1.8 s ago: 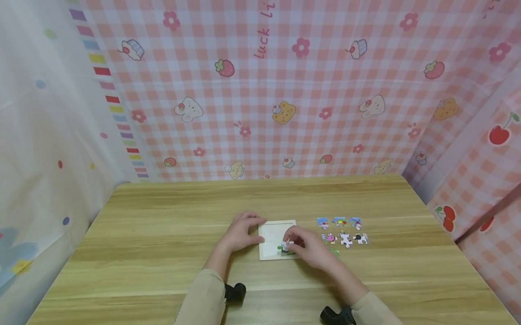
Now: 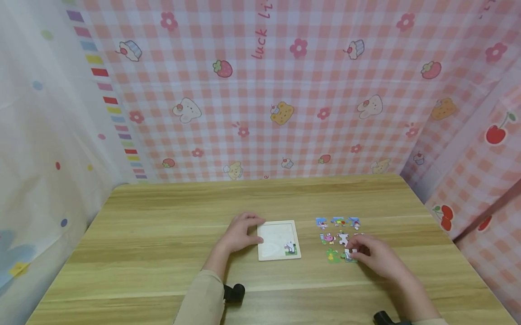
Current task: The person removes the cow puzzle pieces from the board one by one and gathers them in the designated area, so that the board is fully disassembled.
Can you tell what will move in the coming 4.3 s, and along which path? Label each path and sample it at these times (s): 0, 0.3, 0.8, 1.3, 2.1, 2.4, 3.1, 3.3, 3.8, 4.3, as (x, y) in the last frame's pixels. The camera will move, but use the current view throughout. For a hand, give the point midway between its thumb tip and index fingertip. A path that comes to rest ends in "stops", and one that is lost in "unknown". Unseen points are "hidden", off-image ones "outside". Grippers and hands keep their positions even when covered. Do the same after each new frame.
right hand: (344, 248) (343, 248) (342, 248) (342, 249) (327, 243) (309, 248) (286, 245) stops

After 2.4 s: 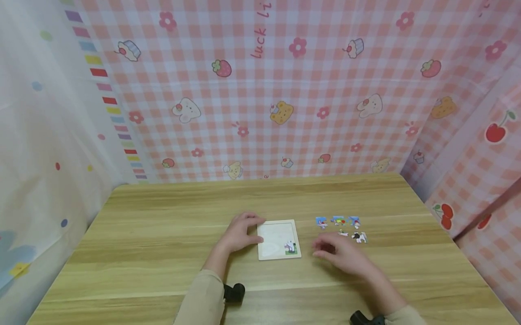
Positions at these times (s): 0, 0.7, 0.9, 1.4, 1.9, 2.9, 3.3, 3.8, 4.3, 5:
green corner puzzle piece with cow udder: (291, 247) (290, 247) (290, 248) (291, 248) (290, 247) (290, 246) (291, 245) (313, 243) (341, 245) (366, 251)
right hand: (309, 248) (286, 244) (285, 244) (286, 244) (286, 243) (287, 239) (288, 238) (309, 235) (335, 236) (359, 240)

